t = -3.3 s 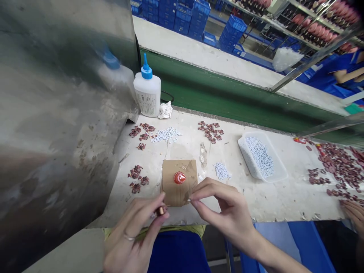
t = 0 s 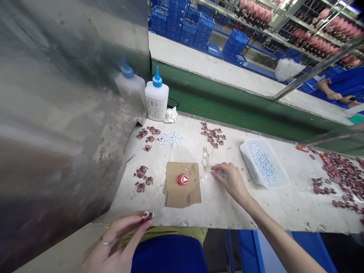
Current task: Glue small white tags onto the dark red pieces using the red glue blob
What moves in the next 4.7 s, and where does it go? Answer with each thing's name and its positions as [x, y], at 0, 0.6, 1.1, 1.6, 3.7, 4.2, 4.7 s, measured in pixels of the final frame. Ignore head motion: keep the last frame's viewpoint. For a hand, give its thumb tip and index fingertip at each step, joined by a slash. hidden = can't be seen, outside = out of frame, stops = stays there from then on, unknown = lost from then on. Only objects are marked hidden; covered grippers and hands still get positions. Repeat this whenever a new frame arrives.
dark red piece: [147, 216] [164, 199] [163, 198] [173, 202] hidden hidden hidden
small white tag: [211, 171] [200, 174] [187, 179] [188, 191] hidden hidden hidden
left hand: [150, 223]/[143, 216] [167, 203]/[164, 195] [168, 201]/[166, 197] [173, 204]/[174, 199] unknown
right hand: [213, 169]/[212, 172] [203, 174]/[201, 175] [193, 179]/[188, 181] [192, 192]/[188, 193] [221, 169]/[219, 170] [214, 172]/[211, 173] [210, 175]/[209, 175]

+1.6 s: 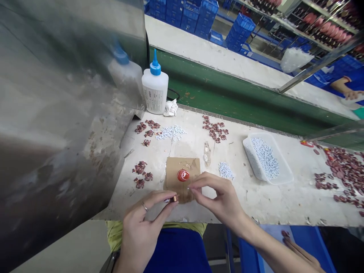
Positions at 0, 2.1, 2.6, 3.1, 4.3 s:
small white tag: hidden hidden hidden [209, 170] [187, 175]
right hand: [192, 189]/[188, 191] [223, 164]/[220, 166] [215, 168]/[212, 169] [211, 170]/[210, 171] [192, 175]/[189, 177]

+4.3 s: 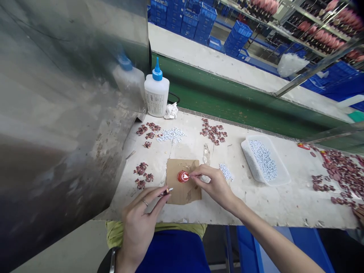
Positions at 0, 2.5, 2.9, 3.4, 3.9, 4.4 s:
dark red piece: [167, 192] [193, 143] stops
dark red piece: hidden hidden hidden [164, 199] [170, 213] [168, 204]
small white tag: hidden [212, 186] [207, 187] [205, 186] [188, 203] [188, 201]
right hand: [193, 176]/[189, 178] [215, 189]/[214, 190] [210, 189]/[209, 190] [208, 188]/[205, 189] [191, 203]/[189, 205] [191, 202]/[189, 203]

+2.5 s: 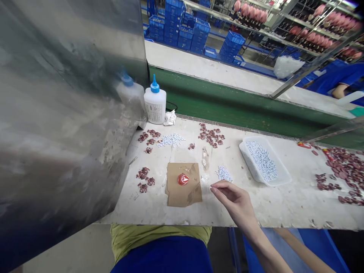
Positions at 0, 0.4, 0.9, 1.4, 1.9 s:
dark red piece: hidden hidden [165, 200] [170, 212] [168, 204]
small white tag: [210, 187] [205, 188] [203, 187] [186, 202] [186, 200]
right hand: [213, 189]/[212, 190] [208, 189]/[207, 190] [205, 189]/[203, 190] [189, 202]/[187, 204] [189, 201]/[187, 202]

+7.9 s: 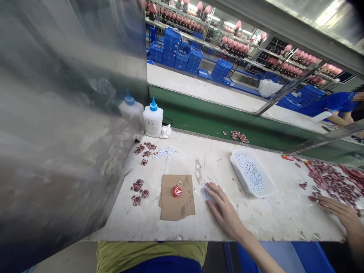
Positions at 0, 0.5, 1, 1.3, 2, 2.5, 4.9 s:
dark red piece: hidden hidden hidden [162, 221] [162, 219] [164, 217] [204, 154]
small white tag: hidden hidden [205, 202] [205, 202] [182, 191] [181, 190] hidden
right hand: [211, 200]/[205, 189] [209, 201]/[205, 201] [207, 204]/[207, 205] [207, 202]/[206, 204] [188, 192]/[184, 192] [187, 191]/[184, 193] [206, 180]/[202, 182]

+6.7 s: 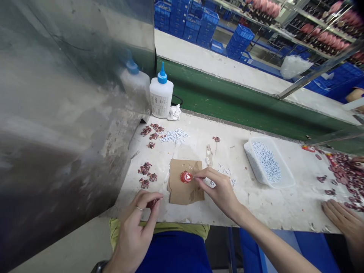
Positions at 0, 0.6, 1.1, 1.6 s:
dark red piece: [152, 202] [171, 201] [185, 214] [186, 212]
small white tag: [192, 177] [199, 184] [193, 211] [190, 212]
left hand: [158, 203]/[160, 198] [168, 202]/[174, 197] [182, 219]/[190, 214] [181, 217]/[190, 211]
right hand: [198, 177]/[194, 180] [202, 185]/[201, 187] [198, 217]/[198, 219] [195, 218]/[190, 218]

